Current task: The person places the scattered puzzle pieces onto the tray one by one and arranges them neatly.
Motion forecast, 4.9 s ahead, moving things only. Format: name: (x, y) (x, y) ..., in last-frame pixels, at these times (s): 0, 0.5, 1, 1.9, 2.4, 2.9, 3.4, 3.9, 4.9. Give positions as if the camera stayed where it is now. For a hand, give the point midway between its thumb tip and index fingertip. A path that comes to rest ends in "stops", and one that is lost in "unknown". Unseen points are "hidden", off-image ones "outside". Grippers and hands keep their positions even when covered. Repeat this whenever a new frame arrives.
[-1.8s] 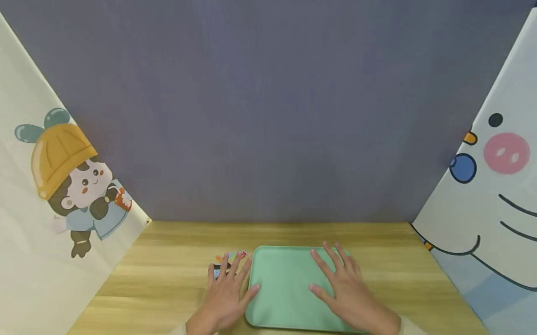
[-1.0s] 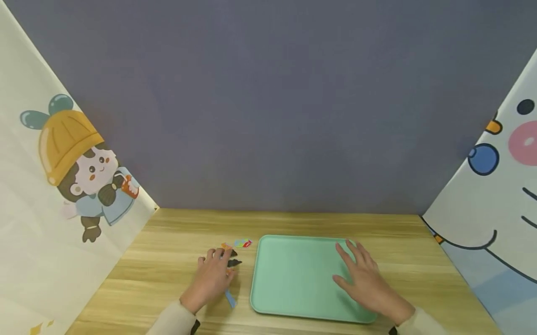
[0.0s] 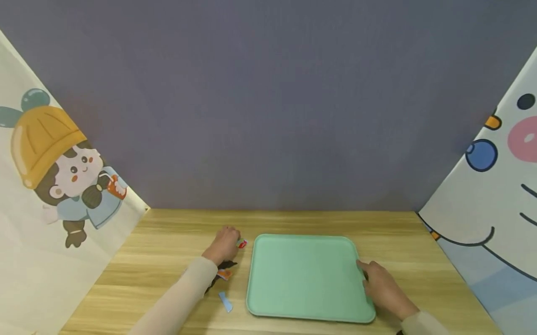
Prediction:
mint green tray: (309, 276) (303, 266) stops
red, green and blue puzzle piece: (242, 244) (246, 238) (265, 243) stops
blue puzzle piece with yellow tip: (223, 257) (223, 257) (223, 257) (223, 257) (223, 257) (224, 256) (227, 253) (230, 243) (259, 252)
left hand: (237, 248) (247, 243) (266, 248) (254, 242) (228, 254) (222, 255) (222, 254) (225, 253) (252, 249)
right hand: (365, 274) (358, 262) stops

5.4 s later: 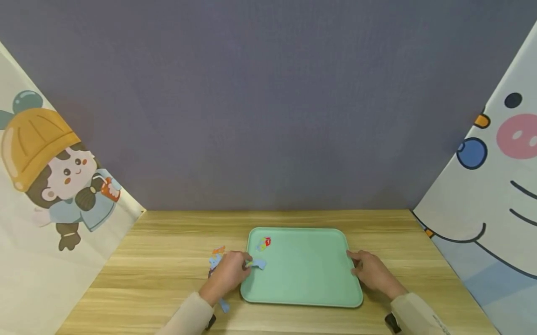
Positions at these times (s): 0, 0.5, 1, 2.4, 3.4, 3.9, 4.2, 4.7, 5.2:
small light blue puzzle piece: (217, 258) (217, 258) (217, 258) (217, 261) (223, 258) (230, 249) (244, 241) (266, 239) (281, 247)
left hand: (253, 269) (254, 279) (250, 270) (220, 266) (222, 264) (231, 255) (246, 245) (268, 244) (278, 251)

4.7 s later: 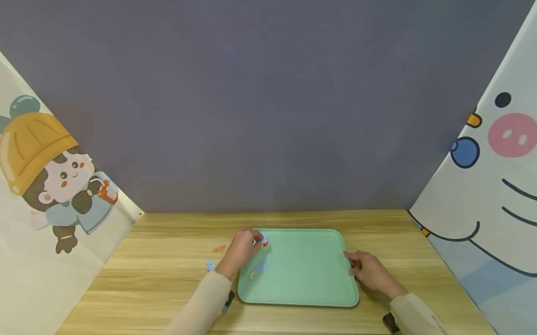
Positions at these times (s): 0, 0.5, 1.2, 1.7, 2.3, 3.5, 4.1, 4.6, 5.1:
small light blue puzzle piece: (263, 240) (278, 248) (279, 244) stops
orange puzzle piece with blue edge: (220, 277) (220, 277) (220, 277) (220, 277) (220, 277) (226, 272) (249, 266) (276, 269) (282, 264)
left hand: (265, 244) (275, 251) (277, 247) (259, 252) (224, 270) (225, 277) (250, 271) (277, 275) (285, 269)

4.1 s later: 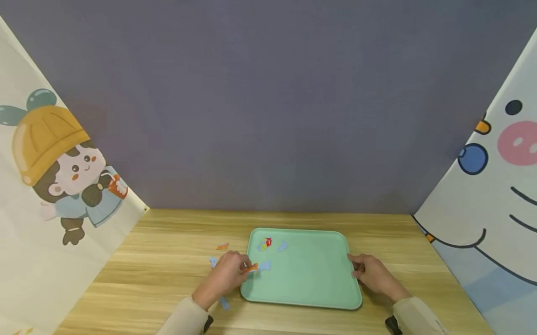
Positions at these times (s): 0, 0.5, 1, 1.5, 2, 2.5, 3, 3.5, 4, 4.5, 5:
orange puzzle piece with blue edge: (251, 269) (279, 273) (286, 269) stops
blue patterned puzzle piece: (214, 262) (214, 262) (214, 262) (214, 262) (214, 262) (214, 262) (217, 259) (222, 255) (222, 254) (224, 255) (235, 245)
left hand: (252, 274) (279, 280) (287, 275) (276, 271) (248, 267) (216, 269) (217, 266) (220, 263) (222, 262) (221, 262) (234, 252)

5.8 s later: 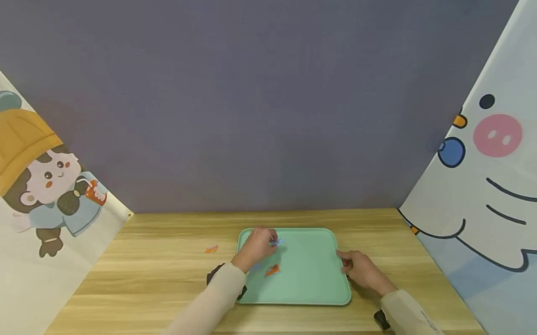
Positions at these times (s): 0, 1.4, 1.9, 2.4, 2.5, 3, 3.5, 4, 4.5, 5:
mint green tray: (289, 266) (289, 266) (289, 262) (286, 256) stops
large blue and yellow puzzle piece with black back: (214, 274) (214, 274) (214, 274) (214, 274) (214, 274) (219, 263) (217, 260) (215, 262) (215, 269) (226, 256)
left hand: (278, 246) (276, 242) (250, 239) (227, 255) (223, 264) (218, 272) (215, 267) (213, 269) (213, 274) (225, 263)
right hand: (343, 263) (342, 263) (341, 260) (337, 254) stops

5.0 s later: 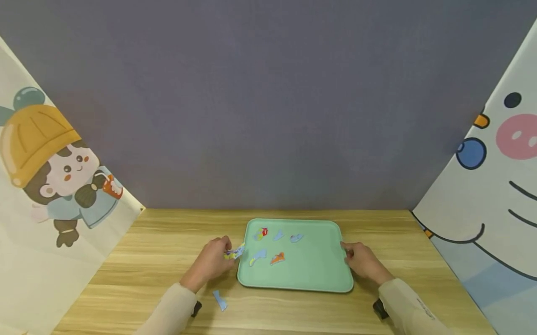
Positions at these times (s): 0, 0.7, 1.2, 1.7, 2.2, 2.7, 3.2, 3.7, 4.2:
large blue and yellow puzzle piece with black back: (234, 253) (299, 260) (299, 259) (296, 262) stops
long light blue puzzle piece: (220, 301) (220, 301) (220, 301) (220, 301) (220, 301) (219, 308) (222, 295) (236, 275) (269, 243)
left hand: (233, 259) (294, 267) (293, 263) (254, 264) (223, 296) (221, 299) (221, 296) (239, 278) (272, 248)

